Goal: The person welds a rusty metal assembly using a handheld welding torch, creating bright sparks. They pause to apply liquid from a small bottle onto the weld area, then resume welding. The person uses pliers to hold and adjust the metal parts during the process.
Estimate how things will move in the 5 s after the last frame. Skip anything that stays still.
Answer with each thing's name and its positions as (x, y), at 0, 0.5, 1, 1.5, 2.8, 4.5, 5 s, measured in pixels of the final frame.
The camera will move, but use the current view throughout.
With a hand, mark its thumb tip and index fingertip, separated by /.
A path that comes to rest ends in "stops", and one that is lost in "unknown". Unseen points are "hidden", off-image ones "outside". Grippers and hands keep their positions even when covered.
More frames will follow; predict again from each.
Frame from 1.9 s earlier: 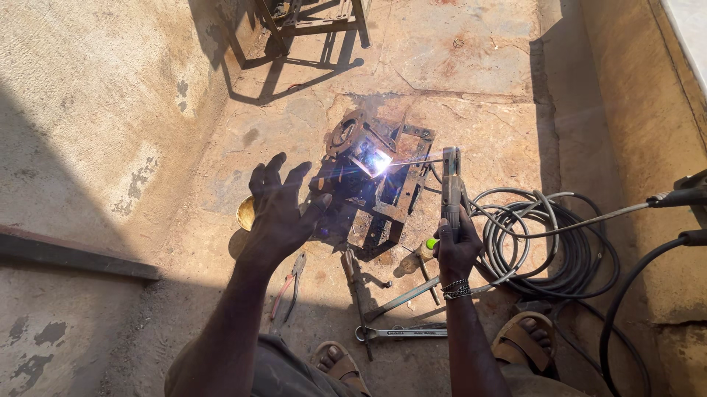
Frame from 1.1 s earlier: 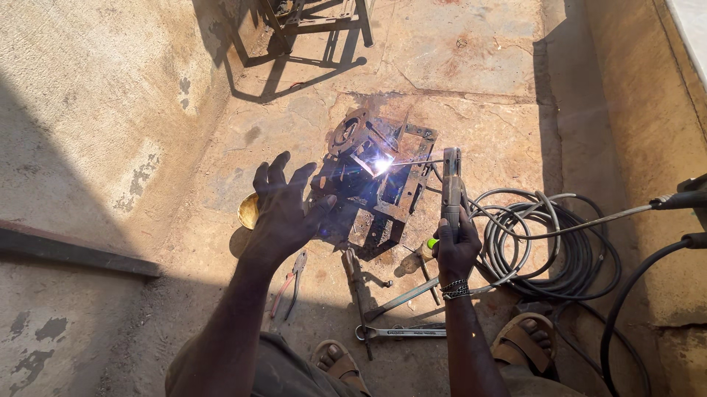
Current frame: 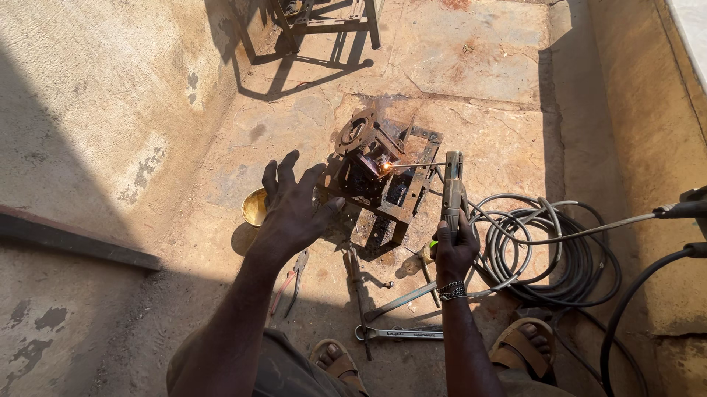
welding electrode holder with cable: (452, 196) (451, 197) (451, 197) (420, 206) (453, 208) (484, 191) (480, 190)
rusty metal assembly with round flange: (381, 176) (381, 176) (381, 176) (381, 176) (381, 176) (384, 159) (387, 172)
left hand: (340, 207)/(321, 167) (341, 209)/(323, 168) (343, 208)/(323, 170) (337, 201)/(318, 166) (260, 144)/(226, 126) (348, 141)/(346, 131) unknown
right hand: (442, 224)/(456, 208) (441, 225)/(454, 209) (440, 226)/(455, 209) (420, 239)/(440, 217) (458, 228)/(452, 228) (482, 203)/(472, 212) (430, 277)/(449, 264)

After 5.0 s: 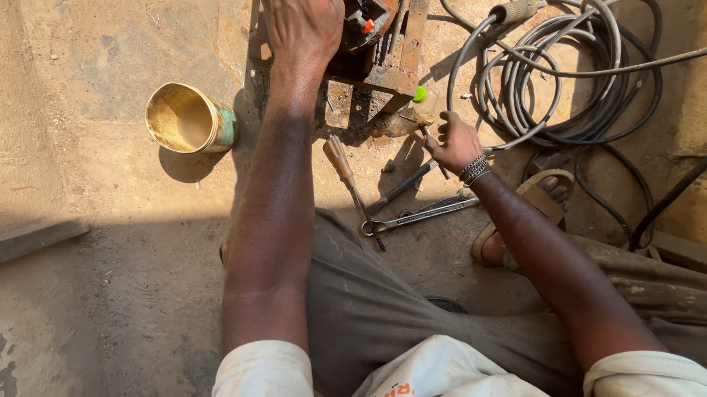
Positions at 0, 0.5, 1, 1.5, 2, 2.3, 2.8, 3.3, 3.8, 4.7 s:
clear plastic bottle with green cap: (411, 115) (428, 101) (486, 77) (496, 56) (355, 54) (317, 38) (332, 111) (335, 105) (328, 87) (335, 62)
flat steel chisel with teal paint: (402, 186) (402, 186) (402, 186) (402, 186) (402, 186) (397, 190) (462, 148) outside (438, 0) outside
rusty metal assembly with round flange: (363, 7) (366, 22) outside (365, 3) (367, 12) stops
right hand: (427, 138)/(448, 116) (408, 101)/(437, 80) (462, 94)/(482, 68) (470, 69)/(496, 38) (428, 122)/(422, 107) (421, 169)/(405, 155) (488, 139)/(489, 128) (501, 12)/outside outside outside

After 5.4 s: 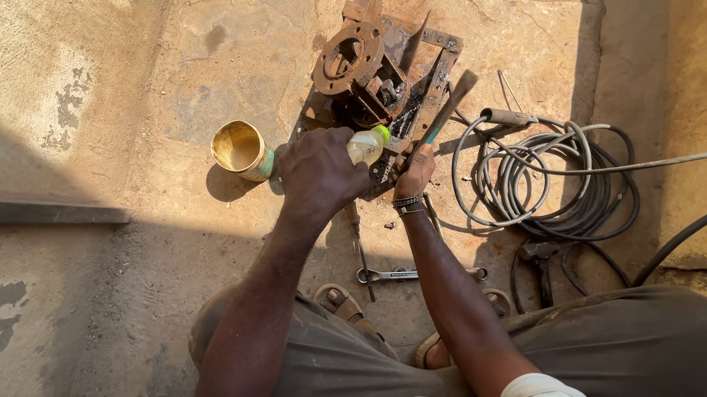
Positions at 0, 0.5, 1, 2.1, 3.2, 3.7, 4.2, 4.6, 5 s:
clear plastic bottle with green cap: (363, 147) (364, 146) (357, 136) (361, 125) stops
flat steel chisel with teal paint: (444, 115) (427, 98) (410, 103) (413, 91) (423, 101) (405, 101) (405, 98) (445, 92) (403, 95)
left hand: (363, 169)/(348, 142) (361, 166)/(347, 138) (355, 158)/(343, 135) (359, 142)/(348, 125) (358, 144)/(348, 128) (357, 144)/(344, 122) stops
right hand: (426, 135)/(406, 143) (423, 123)/(405, 139) (415, 122)/(399, 141) (414, 114)/(396, 133) (410, 120)/(392, 136) (410, 121)/(391, 139) (409, 115)/(396, 135) (418, 116)/(399, 132) (412, 117)/(397, 135)

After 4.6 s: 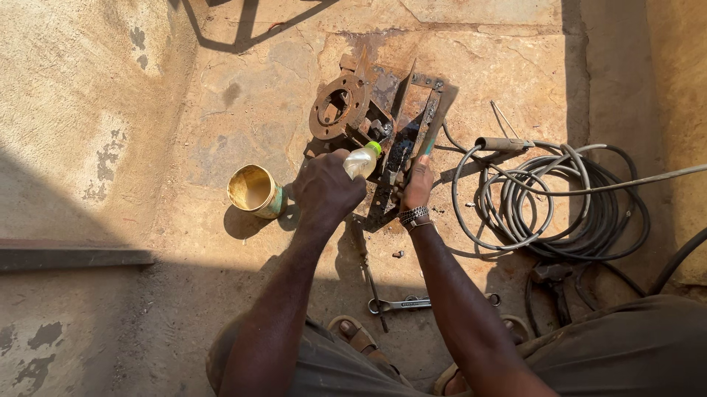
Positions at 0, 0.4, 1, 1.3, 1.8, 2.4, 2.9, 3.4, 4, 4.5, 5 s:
clear plastic bottle with green cap: (361, 161) (361, 161) (365, 161) (364, 163) (362, 163) (363, 162) (364, 162) (359, 156) (352, 150) stops
flat steel chisel with teal paint: (436, 127) (398, 132) (400, 132) (406, 127) (396, 138) (398, 132) (400, 138) (424, 119) (432, 105) (425, 132) (458, 111)
left hand: (358, 178)/(348, 163) (357, 177)/(347, 160) (362, 178)/(352, 168) (358, 177)/(352, 166) (360, 179)/(352, 168) (358, 179)/(349, 169) (361, 181)/(353, 175) (356, 175)/(345, 163) (355, 171)/(335, 149) stops
right hand: (416, 149)/(399, 165) (411, 150)/(398, 167) (413, 152)/(399, 168) (413, 148)/(399, 163) (409, 157)/(399, 172) (410, 156)/(395, 172) (412, 155)/(398, 172) (426, 151)/(427, 134) (452, 144)/(444, 126) (459, 139)/(451, 127) (475, 136)/(467, 114)

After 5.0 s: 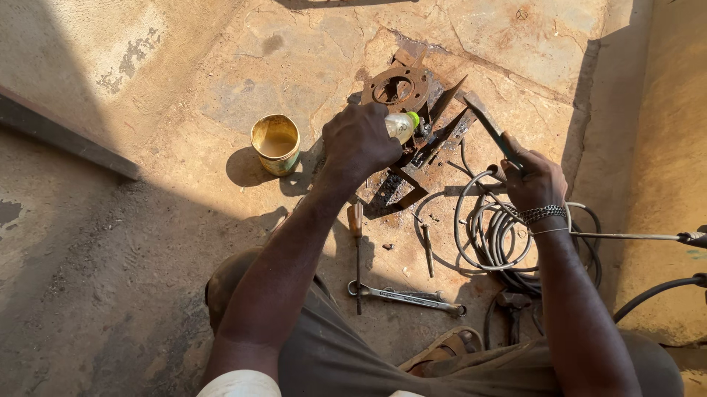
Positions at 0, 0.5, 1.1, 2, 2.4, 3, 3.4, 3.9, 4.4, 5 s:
clear plastic bottle with green cap: (398, 127) (399, 134) (397, 131) (404, 135) (402, 135) (401, 138) (402, 145) (400, 141) (396, 139) (395, 131)
flat steel chisel with teal paint: (493, 132) (502, 106) (466, 132) (489, 132) (475, 132) (497, 102) (470, 150) (494, 116) (469, 109) (457, 128)
left hand: (391, 148)/(381, 127) (394, 154)/(384, 130) (392, 151)/(379, 129) (399, 155)/(388, 135) (397, 154)/(384, 134) (398, 159)/(382, 136) (398, 165)/(386, 148) (391, 158)/(379, 148) (387, 158)/(377, 143) (391, 151)/(374, 130)
right hand: (500, 159)/(500, 137) (484, 141)/(488, 119) (494, 155)/(487, 143) (494, 162)/(498, 139) (484, 163)/(489, 138) (484, 146)/(495, 113) (475, 176)/(479, 148) (499, 150)/(500, 120) (478, 146)/(477, 133) (480, 153)/(472, 146)

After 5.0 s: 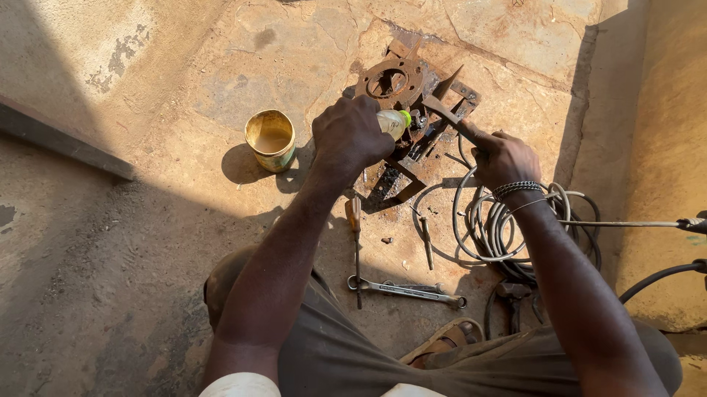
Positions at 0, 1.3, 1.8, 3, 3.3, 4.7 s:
clear plastic bottle with green cap: (390, 124) (390, 126) (403, 133) (393, 143) stops
flat steel chisel with teal paint: (453, 119) (451, 112) (507, 118) (452, 153) (455, 156) (433, 155)
left hand: (386, 144)/(369, 123) (384, 144)/(372, 124) (397, 152)/(385, 129) (381, 158)/(376, 153) stops
right hand: (477, 144)/(469, 136) (488, 136)/(464, 121) (486, 150)/(498, 129) (433, 156)/(415, 161) (434, 158)/(417, 162) (424, 162)/(408, 167)

